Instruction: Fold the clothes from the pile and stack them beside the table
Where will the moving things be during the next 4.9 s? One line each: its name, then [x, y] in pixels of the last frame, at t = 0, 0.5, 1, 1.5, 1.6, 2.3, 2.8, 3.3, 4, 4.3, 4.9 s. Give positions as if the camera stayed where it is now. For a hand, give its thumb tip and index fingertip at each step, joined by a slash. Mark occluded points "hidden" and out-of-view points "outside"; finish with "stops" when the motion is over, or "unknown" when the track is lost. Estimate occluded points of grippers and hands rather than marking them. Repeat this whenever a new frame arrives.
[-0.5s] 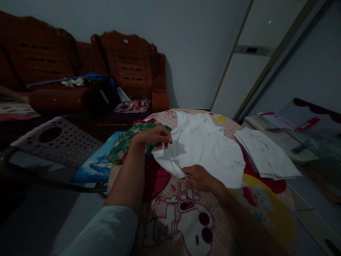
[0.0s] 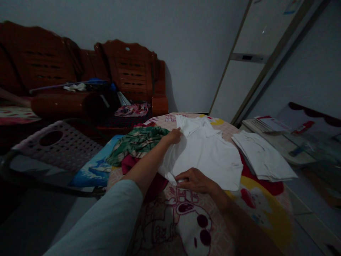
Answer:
left hand: [178, 139]/[182, 136] [161, 131]/[160, 130] [161, 142]/[161, 135] [161, 150]/[164, 138] [159, 152]/[165, 145] [178, 148]/[180, 148] [180, 150]/[177, 155] unknown

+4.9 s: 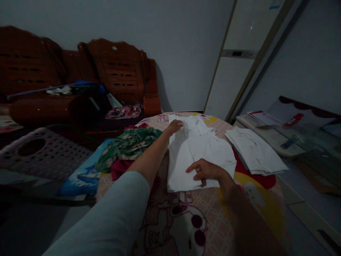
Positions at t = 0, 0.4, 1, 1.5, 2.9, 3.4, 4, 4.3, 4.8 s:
left hand: [183, 125]/[184, 124] [171, 142]/[171, 138] [179, 146]/[182, 140] [178, 148]/[181, 142] [188, 155]/[190, 147] stops
right hand: [194, 180]/[186, 173] [193, 181]/[185, 173] [192, 184]/[182, 173] [185, 174]/[183, 173] [178, 177]/[179, 180] [208, 158]/[208, 160] [212, 160]/[218, 165] [198, 170]/[206, 175] [194, 173]/[201, 178]

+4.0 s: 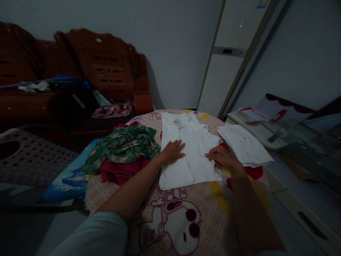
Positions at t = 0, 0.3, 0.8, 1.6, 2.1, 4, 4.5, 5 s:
left hand: [184, 155]/[185, 145] [184, 155]/[185, 145] [183, 155]/[184, 145] [193, 115]/[191, 112] unknown
right hand: [205, 155]/[210, 161] [191, 166]/[199, 170] [187, 169]/[195, 174] [186, 169]/[193, 174] [187, 169]/[193, 174] [188, 171]/[195, 176] stops

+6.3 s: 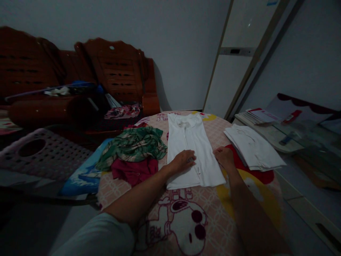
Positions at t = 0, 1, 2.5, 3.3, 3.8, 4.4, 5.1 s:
left hand: [194, 164]/[195, 160] [191, 185]/[192, 182] [199, 177]/[206, 173] [200, 162]/[198, 159] [202, 170]/[199, 173] [198, 169]/[194, 173] [203, 177]/[204, 160]
right hand: [216, 152]/[214, 154] [215, 151]/[214, 153] [215, 151]/[214, 153] [215, 151]/[214, 153] [216, 150]/[214, 152] [215, 151]/[213, 154] [203, 153]/[201, 145]

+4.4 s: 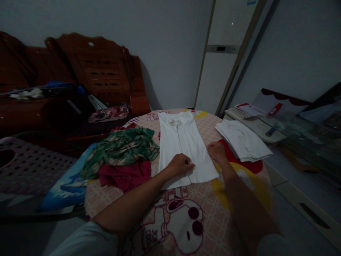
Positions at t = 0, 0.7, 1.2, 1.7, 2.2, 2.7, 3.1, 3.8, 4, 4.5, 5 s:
left hand: [192, 165]/[188, 171] [197, 173]/[198, 157] [198, 173]/[199, 157] [198, 173]/[199, 158] [198, 173]/[198, 158] [199, 173]/[198, 157] [199, 172]/[198, 157] [198, 169]/[199, 154] [198, 171]/[203, 157] [199, 169]/[202, 155] [198, 165]/[200, 148]
right hand: [208, 147]/[206, 149] [196, 150]/[194, 142] [196, 152]/[194, 145] [193, 152]/[190, 145] [197, 151]/[194, 147] [196, 149]/[193, 147] [201, 173]/[199, 172] [195, 179]/[195, 170] [190, 178]/[189, 163] [188, 180]/[184, 165] [193, 174]/[190, 160]

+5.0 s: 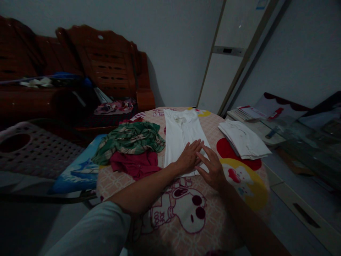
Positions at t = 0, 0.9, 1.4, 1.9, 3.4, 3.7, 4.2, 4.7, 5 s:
left hand: [201, 159]/[204, 144] [202, 157]/[205, 143] [200, 156]/[202, 146] [200, 156]/[204, 143] [196, 158]/[198, 142] [196, 158]/[199, 142] [200, 154]/[199, 136] [201, 154]/[199, 137] [199, 156]/[197, 139]
right hand: [197, 167]/[195, 153] [199, 168]/[201, 154] [197, 170]/[198, 155] [194, 171]/[193, 156] [200, 159]/[208, 144] [199, 159]/[209, 143] [194, 165]/[196, 148] [190, 170]/[187, 157] [197, 163]/[197, 151]

